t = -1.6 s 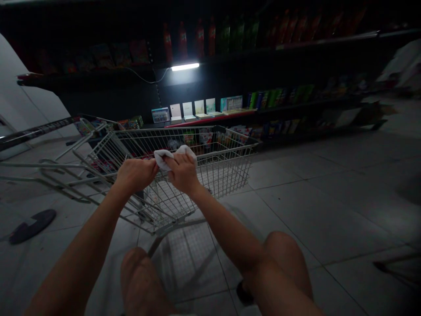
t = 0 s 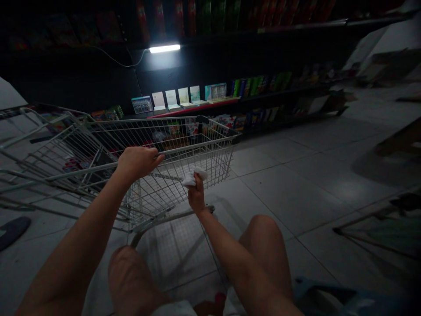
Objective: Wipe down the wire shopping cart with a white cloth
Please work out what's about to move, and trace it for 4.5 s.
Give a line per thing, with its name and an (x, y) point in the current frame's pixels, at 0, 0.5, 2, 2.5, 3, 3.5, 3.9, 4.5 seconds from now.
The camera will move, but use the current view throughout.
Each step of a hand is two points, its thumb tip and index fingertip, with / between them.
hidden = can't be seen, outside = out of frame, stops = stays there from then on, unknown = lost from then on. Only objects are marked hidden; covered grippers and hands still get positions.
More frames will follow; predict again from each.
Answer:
wire shopping cart: (135, 176) (126, 172) (132, 168) (127, 173) (123, 179) (119, 176) (116, 179) (113, 181)
white cloth: (193, 178) (183, 179) (201, 185) (203, 191) (202, 178) (207, 205) (217, 161) (218, 166)
left hand: (163, 155)/(152, 158) (165, 153)/(154, 156) (192, 149)/(184, 151) (188, 152)/(181, 154) (181, 158)/(169, 165) (203, 153)/(193, 158) (198, 158)/(189, 161) (194, 163)/(182, 168)
right hand: (190, 185)/(185, 180) (177, 183)/(180, 172) (197, 190)/(196, 184) (199, 187)/(203, 185) (197, 185)/(197, 176) (205, 198)/(207, 195) (204, 169)/(209, 159) (209, 182)/(205, 173)

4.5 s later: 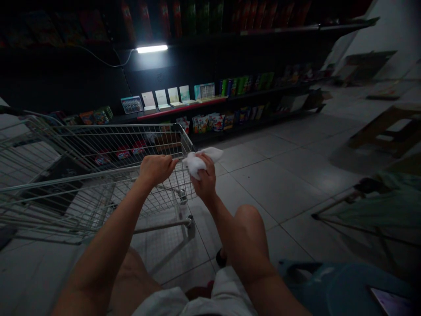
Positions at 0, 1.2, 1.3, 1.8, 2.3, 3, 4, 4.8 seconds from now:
wire shopping cart: (102, 178) (83, 179) (83, 178) (97, 172) (100, 168) (99, 169) (108, 171) (112, 170)
white cloth: (199, 162) (155, 155) (163, 156) (167, 207) (169, 211) (189, 185) (179, 210) (176, 186)
left hand: (178, 160)/(168, 165) (147, 180)/(137, 189) (155, 178)/(145, 187) (164, 172)/(154, 180) (166, 171)/(157, 179) (163, 176)/(155, 184) (156, 188)/(145, 201) (149, 197)/(135, 212)
right hand: (192, 176)/(188, 168) (155, 163)/(153, 161) (160, 166)/(159, 159) (166, 212)/(161, 208) (171, 218)/(165, 217) (186, 193)/(186, 183) (173, 224)/(170, 209) (169, 197)/(167, 183)

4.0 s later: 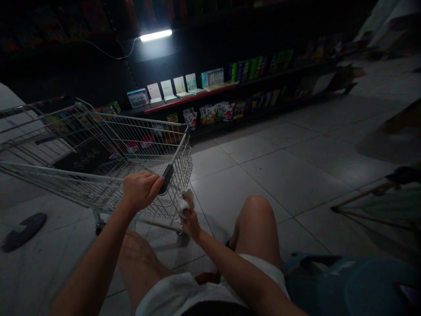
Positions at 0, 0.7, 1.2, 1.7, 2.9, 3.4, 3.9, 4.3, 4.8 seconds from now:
wire shopping cart: (115, 162) (119, 161) (122, 160) (126, 156) (134, 154) (135, 152) (135, 152) (133, 155) (121, 159)
white cloth: (186, 201) (183, 177) (192, 164) (179, 175) hidden (196, 187) (185, 179) (153, 168) (146, 182)
left hand: (162, 178)/(152, 191) (155, 187)/(143, 201) (160, 183)/(149, 192) (163, 178)/(154, 183) (149, 184)/(141, 190) (147, 184)/(139, 190) (152, 183)/(143, 189) (152, 188)/(144, 190) (146, 197)/(139, 202)
right hand: (181, 214)/(177, 199) (176, 188)/(174, 174) (188, 173)/(186, 168) (175, 188)/(167, 184) unknown

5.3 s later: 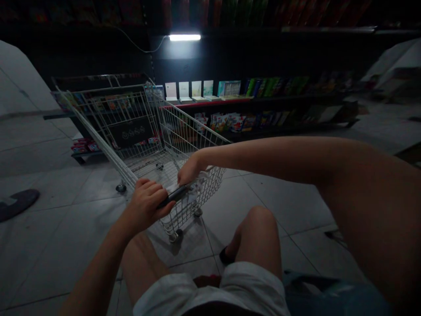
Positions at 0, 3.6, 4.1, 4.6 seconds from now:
wire shopping cart: (151, 151) (164, 151) (168, 149) (169, 148)
white cloth: (191, 188) (188, 177) hidden hidden
left hand: (174, 199)/(163, 205) (181, 197)/(165, 195) (157, 197)/(146, 194) (175, 198)/(161, 194)
right hand: (178, 182)/(180, 180) (193, 181)/(192, 183) unknown

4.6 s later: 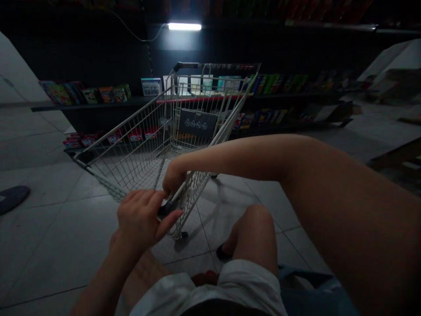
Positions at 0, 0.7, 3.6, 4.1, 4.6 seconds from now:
wire shopping cart: (170, 151) (175, 150) (184, 165) (181, 164) (179, 159)
white cloth: hidden hidden (176, 167) (184, 164) (182, 161)
left hand: (176, 206)/(160, 200) (161, 201)/(146, 211) (132, 185)/(116, 195) (118, 183)/(101, 193) (164, 172)/(149, 177)

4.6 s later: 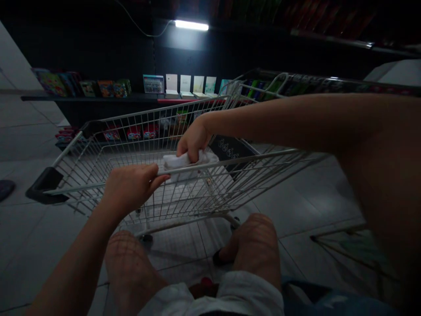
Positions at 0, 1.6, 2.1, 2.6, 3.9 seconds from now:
wire shopping cart: (184, 162) (168, 168) (170, 167) (164, 170) (175, 165)
white cloth: (186, 164) (195, 175) (209, 176) hidden (412, 106)
left hand: (167, 177)/(150, 181) (169, 179)/(146, 183) (160, 179)/(135, 186) (217, 181)/(194, 177) (256, 148)/(230, 154)
right hand: (192, 136)/(198, 141) (191, 115)/(209, 132) (208, 106)/(221, 123) unknown

